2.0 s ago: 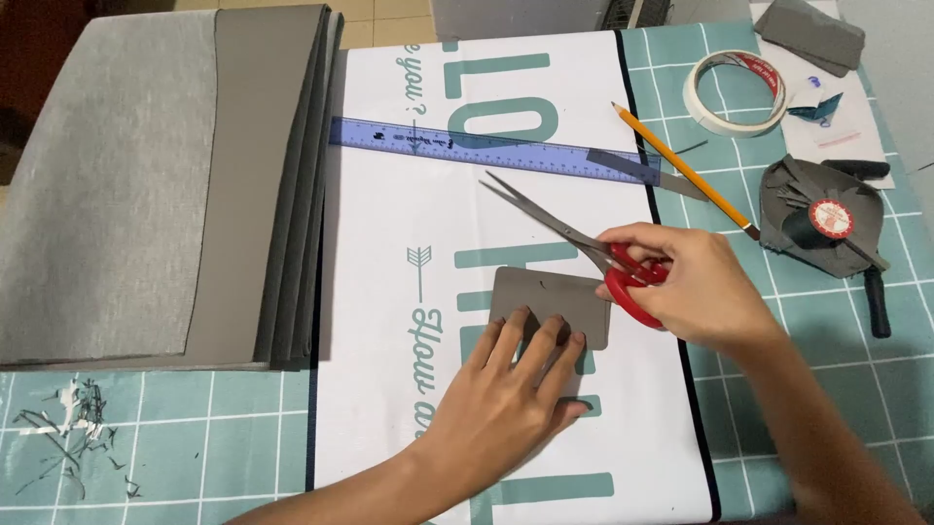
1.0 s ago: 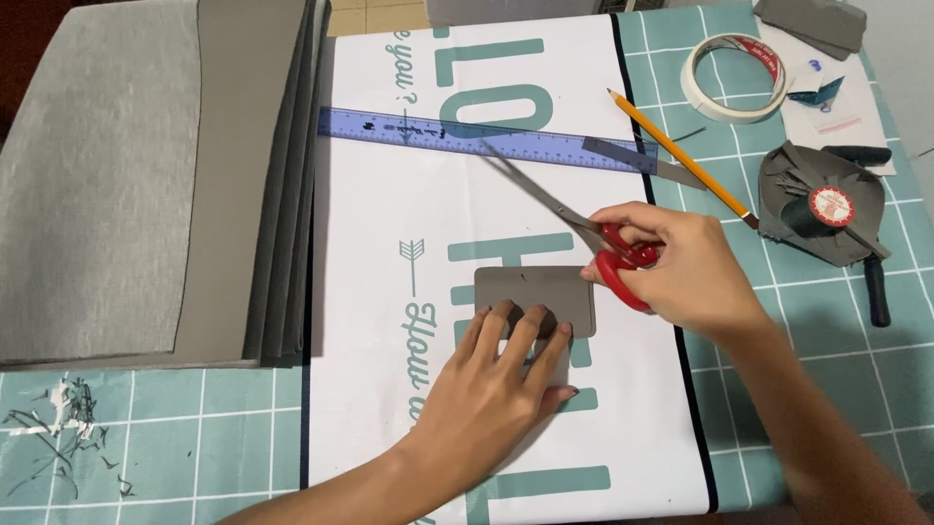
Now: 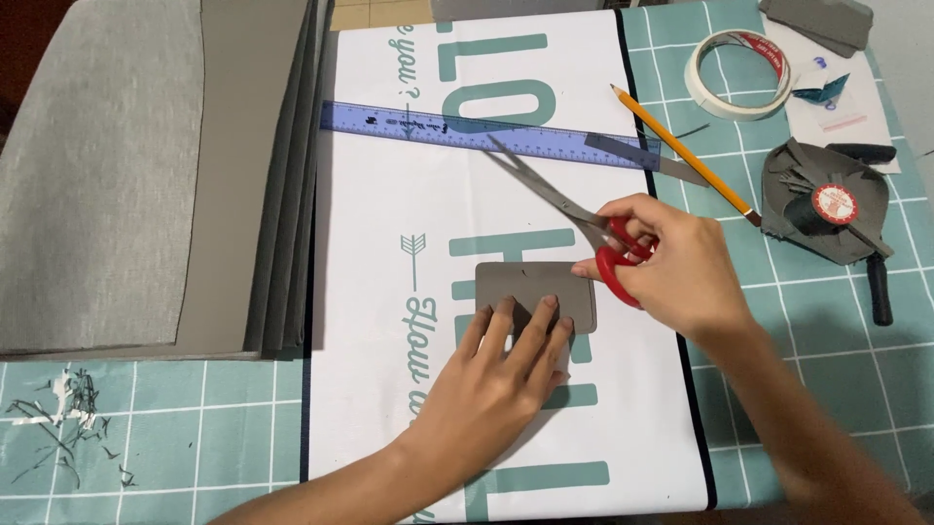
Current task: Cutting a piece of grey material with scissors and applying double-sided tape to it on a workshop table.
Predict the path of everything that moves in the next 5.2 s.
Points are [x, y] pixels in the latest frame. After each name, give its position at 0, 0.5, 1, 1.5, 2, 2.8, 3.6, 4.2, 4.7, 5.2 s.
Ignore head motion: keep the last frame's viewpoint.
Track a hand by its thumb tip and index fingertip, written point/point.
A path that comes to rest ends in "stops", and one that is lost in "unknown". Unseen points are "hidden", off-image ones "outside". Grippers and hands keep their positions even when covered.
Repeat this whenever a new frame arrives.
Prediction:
red-handled scissors: [587, 220] [573, 229] [572, 227] [574, 226] [593, 194] [598, 222] [546, 298] [528, 283] [537, 293] [539, 297]
grey notched piece of material: [536, 298] [533, 301] [534, 299] [536, 298] [533, 306] [510, 327] [476, 326] [497, 318] [519, 347] [527, 354]
left hand: [560, 361]/[562, 319] [501, 311]/[494, 279] [510, 317]/[491, 272] [511, 318]/[493, 268] [499, 294]/[498, 291] [491, 276]/[461, 254] [476, 269]/[475, 280] [496, 284]/[479, 324] [501, 303]/[469, 353] [502, 311]/[460, 359]
right hand: [572, 272]/[600, 226] [570, 279]/[590, 231] [573, 275]/[588, 231] [575, 277]/[590, 228] [581, 276]/[598, 219] [566, 325]/[570, 275] [543, 376]/[534, 332] [531, 388]/[520, 335] [528, 406]/[524, 338] [528, 411]/[521, 343]

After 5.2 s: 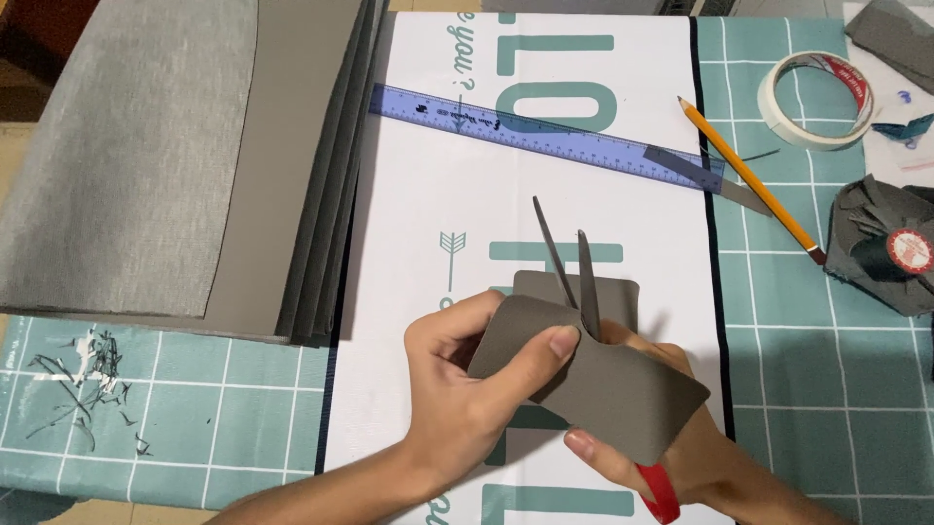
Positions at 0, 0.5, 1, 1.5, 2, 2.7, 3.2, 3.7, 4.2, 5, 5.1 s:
red-handled scissors: [588, 314] [585, 315] [581, 320] [583, 326] [568, 324] [704, 250] [720, 242] [653, 285] [587, 348] stops
grey notched piece of material: [587, 379] [583, 380] [569, 376] [547, 372] [547, 374] [542, 363] [561, 314] [558, 251] [472, 205] [525, 267] [521, 267]
left hand: [564, 330]/[512, 375] [561, 330]/[512, 375] [554, 324]/[513, 370] [539, 326]/[508, 363] [535, 322]/[505, 367] [539, 319]/[506, 362] [594, 344]/[575, 341] [548, 306]/[547, 307] [501, 268]/[477, 262] [559, 307]/[539, 357] [555, 306]/[535, 351]
right hand: [566, 432]/[563, 359] [570, 433]/[570, 368] [569, 445]/[583, 377] [585, 446]/[585, 332] [569, 457]/[572, 345] [656, 332]/[625, 304] [625, 340]/[638, 299] [644, 416]/[597, 335] [555, 466]/[559, 373] [581, 477]/[563, 378] [579, 479]/[558, 377]

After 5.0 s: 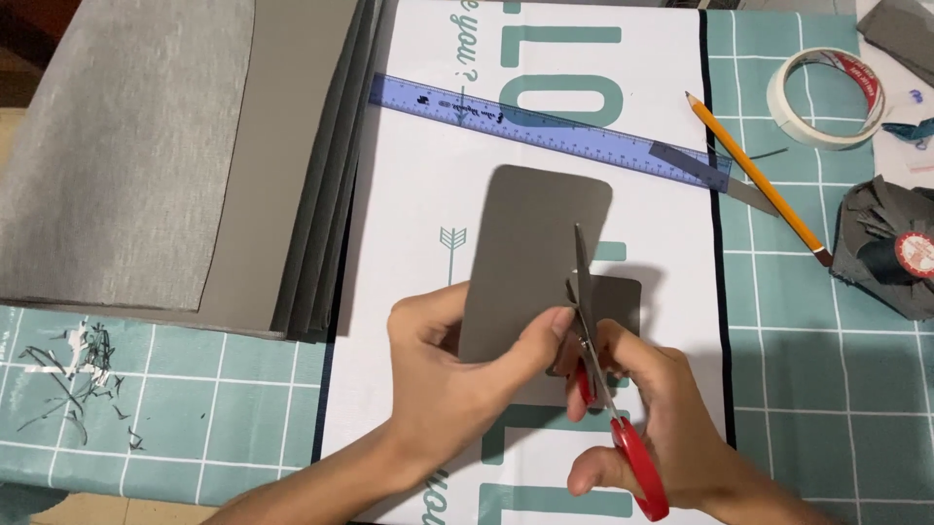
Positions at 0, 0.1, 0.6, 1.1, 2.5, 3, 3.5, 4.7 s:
red-handled scissors: [590, 350] [586, 350] [601, 335] [612, 337] [646, 315] [623, 342] [628, 355] [631, 354]
grey notched piece of material: [528, 267] [525, 267] [538, 261] [543, 267] [542, 214] [547, 221] [560, 242] [585, 226]
left hand: [563, 309]/[541, 360] [559, 308]/[538, 354] [554, 297]/[527, 342] [568, 294]/[551, 304] [576, 260]/[574, 235] [595, 292]/[518, 152] [600, 313]/[533, 174] [595, 301]/[543, 172]
right hand: [582, 483]/[564, 379] [580, 485]/[559, 378] [573, 458]/[574, 365] [575, 436]/[575, 351] [625, 450]/[587, 353] [626, 442]/[588, 340] [627, 424]/[595, 364] [639, 408]/[598, 356]

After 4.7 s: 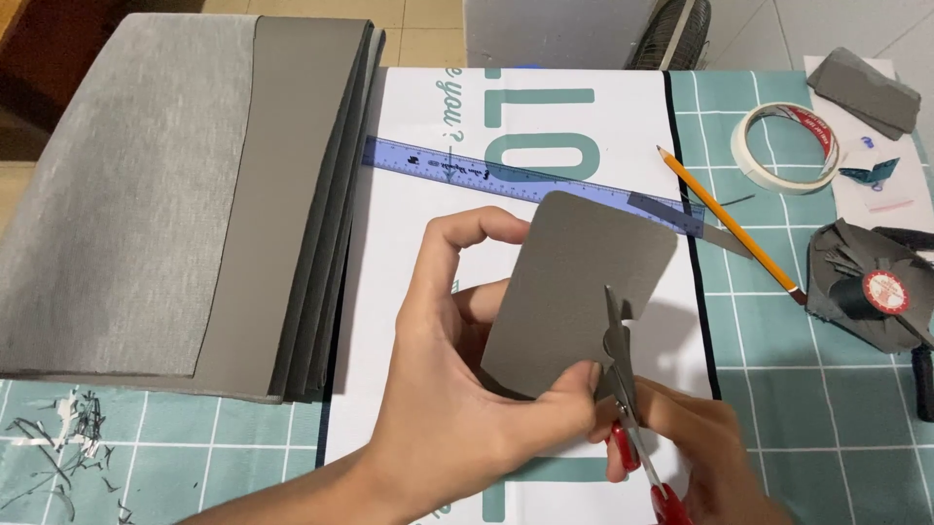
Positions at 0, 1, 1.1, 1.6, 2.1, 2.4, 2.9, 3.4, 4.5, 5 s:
red-handled scissors: [625, 408] [624, 411] [623, 411] [622, 410] [618, 409] [618, 408] [616, 408] [632, 401] [692, 330] [795, 297]
grey notched piece of material: [572, 302] [568, 304] [567, 304] [566, 303] [564, 300] [565, 296] [567, 299] [561, 284] [550, 316] [572, 364]
left hand: [585, 373]/[531, 251] [590, 380]/[531, 258] [587, 373]/[530, 255] [588, 377]/[531, 258] [586, 375]/[533, 249] [582, 377]/[535, 233] [583, 383]/[541, 235] [586, 350]/[561, 246] [598, 328]/[568, 358] [610, 368]/[590, 386]
right hand: [636, 465]/[593, 411] [640, 515]/[613, 467] [646, 524]/[603, 453] [620, 466]/[606, 448] outside/[608, 449] outside/[601, 451] outside/[605, 449] outside/[608, 443] [634, 410]/[633, 446] [658, 365]/[683, 339]

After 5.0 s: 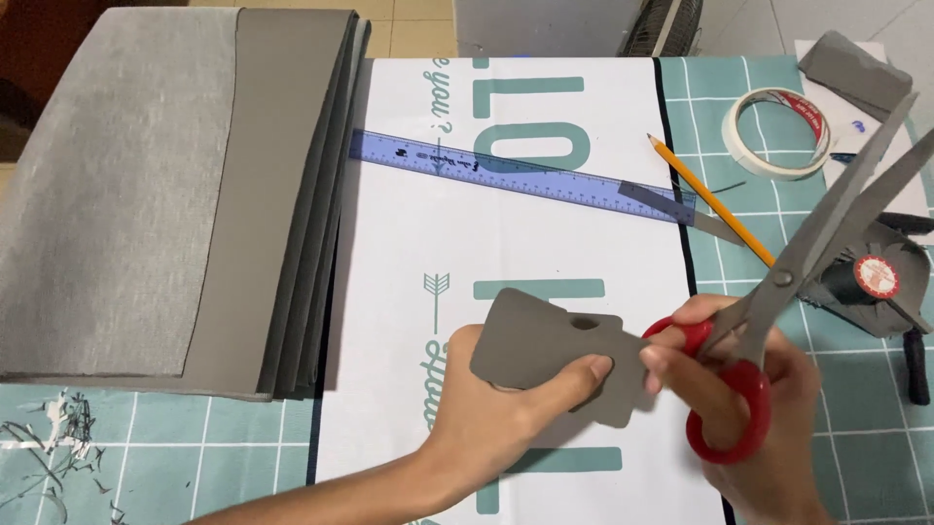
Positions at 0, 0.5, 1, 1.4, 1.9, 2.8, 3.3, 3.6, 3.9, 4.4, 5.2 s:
red-handled scissors: [781, 281] [769, 265] [741, 268] [708, 278] [713, 291] [572, 163] stops
grey notched piece of material: [562, 354] [566, 352] [553, 349] [549, 337] [526, 323] [510, 276] [582, 351] [544, 311] [479, 251] [476, 246] [564, 346]
grey rounded rectangular piece of material: [601, 322] [601, 322] [601, 322] [601, 322] [601, 322] [601, 322] [601, 322] [560, 369] [516, 286] [456, 245] [456, 245]
roll of white double-sided tape: [776, 131] [776, 131] [776, 131] [776, 131] [776, 131] [787, 130] [857, 84] [722, 314] [649, 329] [667, 282] [607, 291]
left hand: [598, 357]/[579, 376] [573, 331]/[575, 351] [566, 330]/[558, 367] [564, 319]/[539, 373] [544, 397]/[527, 310] [486, 308]/[487, 288] [535, 363]/[549, 322] [543, 393]/[555, 335] [524, 317]/[503, 264] [457, 252]/[456, 245] [564, 382]/[563, 355]
right hand: [648, 353]/[672, 326] [655, 345]/[672, 317] [640, 352]/[649, 329] [617, 367]/[625, 340] [737, 347]/[734, 292] [763, 152]/[746, 118] [825, 127]/[826, 118] [698, 288]/[692, 294] [588, 363]/[602, 341] [636, 305]/[645, 289] [623, 348]/[614, 323]

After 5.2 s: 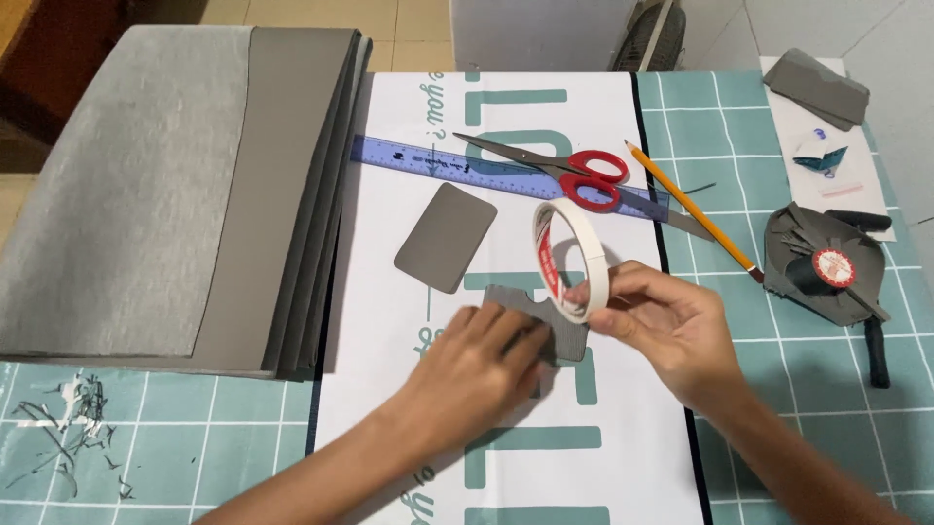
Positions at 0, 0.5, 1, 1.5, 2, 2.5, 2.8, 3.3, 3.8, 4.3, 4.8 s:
grey notched piece of material: [540, 321] [526, 287] [526, 287] [526, 287] [526, 287] [529, 306] [530, 306] [535, 296] stops
roll of white double-sided tape: [569, 261] [546, 326] [550, 316] [544, 328] [551, 345] [455, 213] [470, 238] [506, 270] [511, 296] [481, 279] [482, 280]
left hand: [542, 357]/[541, 333] [524, 347]/[546, 316] [533, 375]/[532, 340] [539, 379]/[537, 305] [535, 376]/[543, 324] [456, 278]/[436, 216] [468, 286]/[466, 249] [511, 330]/[529, 290] [528, 349]/[542, 306] [525, 315]/[505, 306] [508, 327]/[500, 320]
right hand: [593, 322]/[585, 301] [586, 345]/[555, 318] [690, 215]/[684, 193] [573, 316]/[562, 291] [581, 312]/[563, 285] [556, 349]/[545, 305] [573, 322]/[551, 300] [574, 316]/[573, 278] [565, 336]/[565, 328] [567, 331]/[570, 326] [574, 338]/[580, 336]

